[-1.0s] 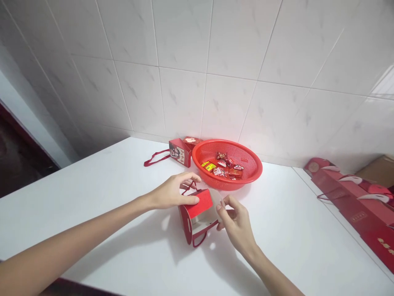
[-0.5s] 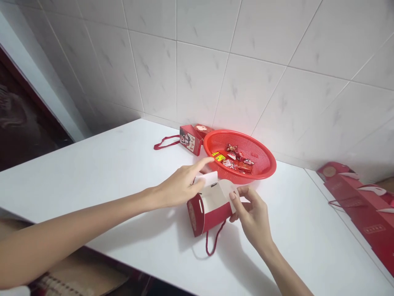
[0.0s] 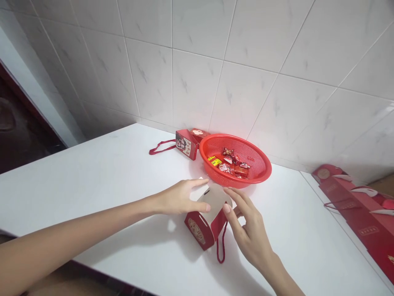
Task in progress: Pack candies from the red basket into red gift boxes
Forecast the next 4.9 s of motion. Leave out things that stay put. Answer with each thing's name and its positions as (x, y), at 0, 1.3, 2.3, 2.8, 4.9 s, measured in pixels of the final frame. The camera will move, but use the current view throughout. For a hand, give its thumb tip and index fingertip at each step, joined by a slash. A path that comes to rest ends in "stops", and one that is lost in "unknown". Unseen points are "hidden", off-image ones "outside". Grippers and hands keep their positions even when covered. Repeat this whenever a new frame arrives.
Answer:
red gift box with white interior and cord handles: (208, 217) (219, 217) (213, 205) stops
left hand: (211, 207)/(208, 180) (214, 237)/(222, 189) (221, 176)/(232, 166) (224, 162)/(227, 156) (233, 182)/(232, 168)
right hand: (226, 206)/(222, 190) (238, 235)/(233, 191) (234, 205)/(235, 220) (230, 208)/(234, 221) (230, 210)/(234, 222)

